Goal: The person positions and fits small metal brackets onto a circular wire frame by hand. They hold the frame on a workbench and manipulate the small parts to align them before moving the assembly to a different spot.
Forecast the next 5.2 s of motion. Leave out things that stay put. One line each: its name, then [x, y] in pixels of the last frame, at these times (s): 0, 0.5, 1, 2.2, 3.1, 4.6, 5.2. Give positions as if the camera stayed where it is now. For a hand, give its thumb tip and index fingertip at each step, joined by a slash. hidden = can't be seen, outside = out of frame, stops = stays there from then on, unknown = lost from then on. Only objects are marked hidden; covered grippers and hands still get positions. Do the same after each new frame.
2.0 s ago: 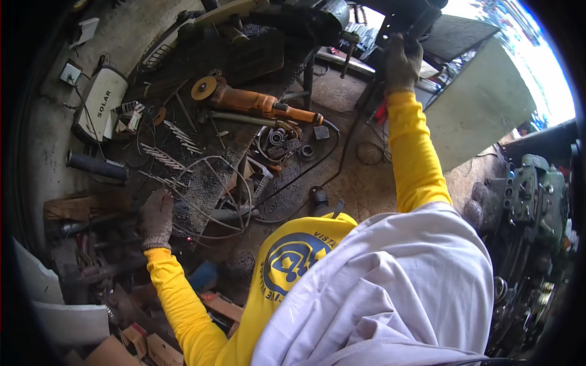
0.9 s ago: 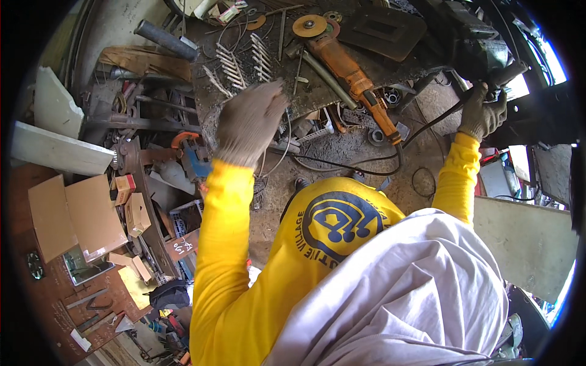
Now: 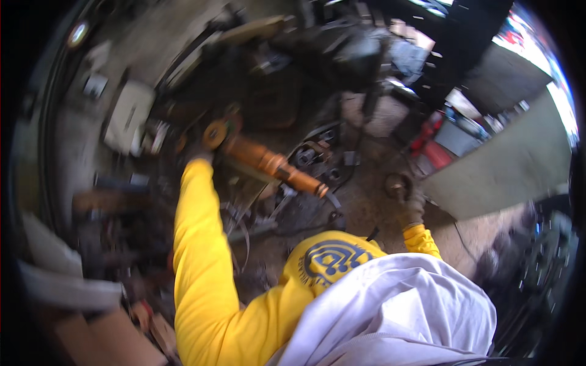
small metal bracket with rod: hidden hidden [229, 196] [208, 276] [190, 232] [189, 231] [193, 240]
small white chalk piece: hidden hidden hidden [233, 150] [237, 179] [200, 192] [223, 210]
left hand: [208, 147]/[202, 143] [189, 148]/[183, 145] [232, 207]/[231, 193] [209, 283]/[205, 274] [187, 236]/[185, 229] [185, 234]/[181, 226] [188, 242]/[184, 236]
right hand: [396, 186]/[404, 174] [396, 191]/[405, 180] [323, 218]/[317, 185] [240, 164]/[243, 159] [239, 181]/[238, 178] [205, 192]/[201, 188] [228, 210]/[224, 205]

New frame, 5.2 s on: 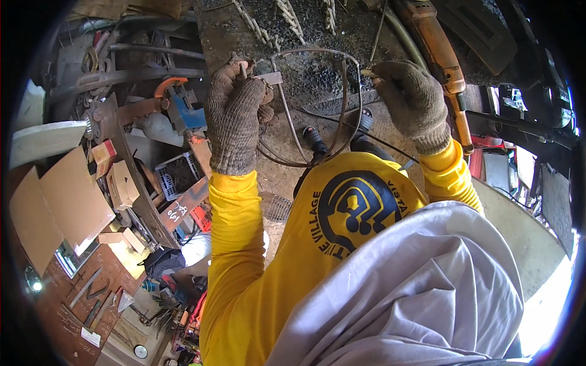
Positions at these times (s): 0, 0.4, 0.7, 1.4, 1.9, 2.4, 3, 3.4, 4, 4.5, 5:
small metal bracket with rod: [264, 79] [265, 78] [265, 78] [263, 79] [269, 95] [270, 94] [268, 96] [274, 110] [275, 107] [276, 106] [269, 116]
small white chalk piece: [368, 73] [341, 83] [332, 81] [310, 76] [341, 101] [341, 106] [340, 112] [339, 116] [303, 114] hidden hidden
left hand: [257, 80]/[246, 64] [257, 78]/[247, 63] [260, 78]/[251, 62] [258, 80]/[245, 64] [261, 97]/[249, 78] [265, 95]/[250, 78] [261, 99]/[249, 79] [266, 111]/[253, 91] [268, 110]/[254, 91] [271, 108]/[258, 90] [264, 122]/[253, 99]
right hand: [380, 81]/[378, 70] [355, 90]/[348, 79] [305, 83]/[292, 76] [333, 77]/[316, 69] [353, 110]/[347, 101] [317, 111]/[293, 98] [347, 107]/[330, 91] [351, 124]/[343, 110] [329, 130]/[311, 117] [319, 127]/[295, 114] [358, 112]/[350, 101]

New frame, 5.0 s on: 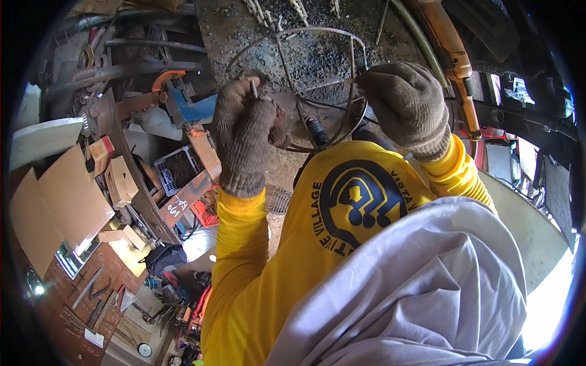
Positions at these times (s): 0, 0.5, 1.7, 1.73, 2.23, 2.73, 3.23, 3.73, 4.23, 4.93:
small metal bracket with rod: [273, 99] [279, 102] [283, 99] [283, 100] [285, 118] [285, 114] [287, 115] [284, 119] [291, 123] [289, 123]
small white chalk piece: hidden hidden hidden hidden [346, 117] [325, 121] [301, 126] [355, 114] hidden hidden
left hand: [268, 104]/[256, 82] [273, 103]/[258, 84] [273, 104]/[263, 84] [273, 106]/[262, 85] [278, 120]/[262, 100] [278, 120]/[265, 99] [282, 118]/[271, 98] [280, 126]/[268, 104] [286, 128]/[273, 109] [286, 125]/[275, 108]
right hand: [367, 93]/[359, 81] [352, 125]/[342, 109] [336, 117]/[317, 108] [344, 115]/[328, 106] [362, 130]/[355, 120] [343, 142]/[329, 128] [332, 136]/[313, 127] [366, 131]/[361, 119] [364, 154]/[364, 145] [333, 148]/[315, 135]

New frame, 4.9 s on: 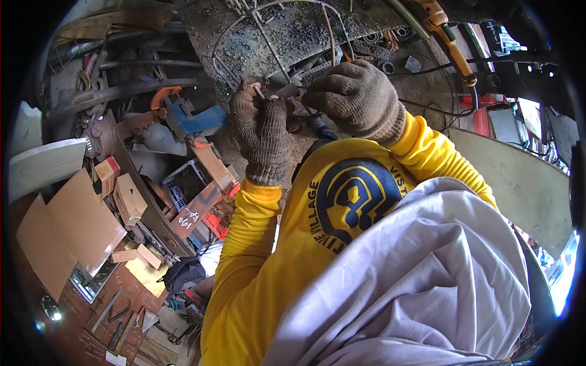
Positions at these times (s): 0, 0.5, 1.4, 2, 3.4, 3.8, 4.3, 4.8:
small metal bracket with rod: [280, 94] [282, 94] [286, 105] [287, 104] [294, 103] [295, 104] [296, 103] [257, 118]
small white chalk piece: hidden hidden hidden hidden [336, 122] [314, 104] stops
left hand: [276, 95]/[264, 84] [277, 98]/[260, 81] [278, 112]/[261, 95] [282, 106]/[268, 89] [286, 107]/[281, 108] [295, 113]/[282, 110] [291, 109]/[280, 108] [253, 124]/[242, 119]
right hand: [329, 114]/[307, 100] [332, 103]/[311, 93] [349, 119]/[336, 109] [331, 114]/[308, 107] [337, 131]/[341, 122] [316, 113]/[323, 106] [309, 118]/[314, 111] [314, 113]/[321, 107]

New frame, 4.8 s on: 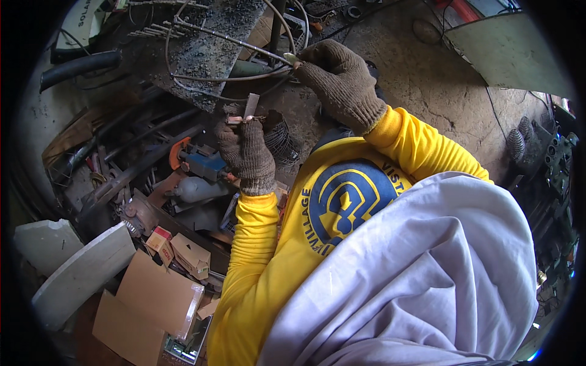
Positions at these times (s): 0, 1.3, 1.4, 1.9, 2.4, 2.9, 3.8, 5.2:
small metal bracket with rod: [250, 109] [276, 121] [286, 119] [307, 112] [238, 96] [184, 101] [192, 75] [209, 74]
small white chalk piece: [291, 59] [304, 127] [305, 126] [319, 124] [362, 68] [351, 71] [324, 78] hidden
left hand: [249, 116]/[238, 119] [275, 130]/[265, 126] [285, 130]/[274, 124] [312, 125]/[297, 119] [246, 103]/[230, 97] [182, 111]/[176, 109] [186, 84]/[188, 80] [202, 84]/[204, 85]
right hand: [295, 67]/[300, 60] [310, 132]/[310, 120] [314, 134]/[311, 121] [328, 132]/[324, 119] [364, 70]/[364, 66] [353, 33]/[356, 36] [331, 89]/[327, 76] [185, 95]/[193, 91]

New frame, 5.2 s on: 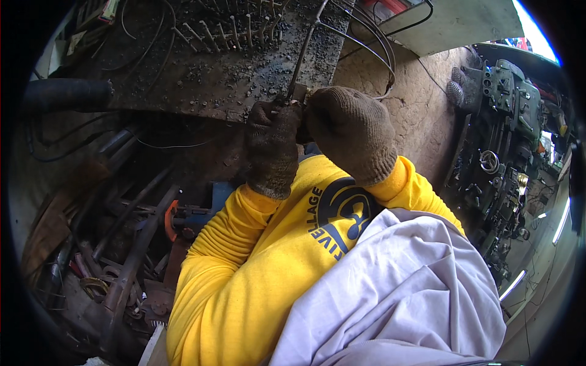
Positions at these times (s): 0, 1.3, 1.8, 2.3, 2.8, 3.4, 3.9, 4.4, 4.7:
small metal bracket with rod: [298, 95] [308, 101] [306, 100] [318, 110] [319, 103] [317, 102] [317, 102] [332, 105] [330, 104]
small white chalk piece: hidden [333, 103] [347, 102] [362, 101] [349, 99] [338, 94] [354, 99] [367, 103] [363, 98]
left hand: [292, 106]/[286, 109] [305, 112]/[302, 106] [303, 110]/[293, 104] [314, 122]/[303, 118] [316, 114]/[309, 113] [314, 114]/[311, 112] [317, 114]/[306, 114] [326, 116]/[318, 112] [324, 116]/[324, 110]
right hand: [309, 116]/[315, 111] [341, 119]/[338, 105] [324, 112]/[327, 104] [366, 121]/[367, 107] [354, 119]/[353, 106] [346, 112]/[344, 99] [335, 115]/[340, 110] [372, 121]/[373, 108] [369, 116]/[370, 103]

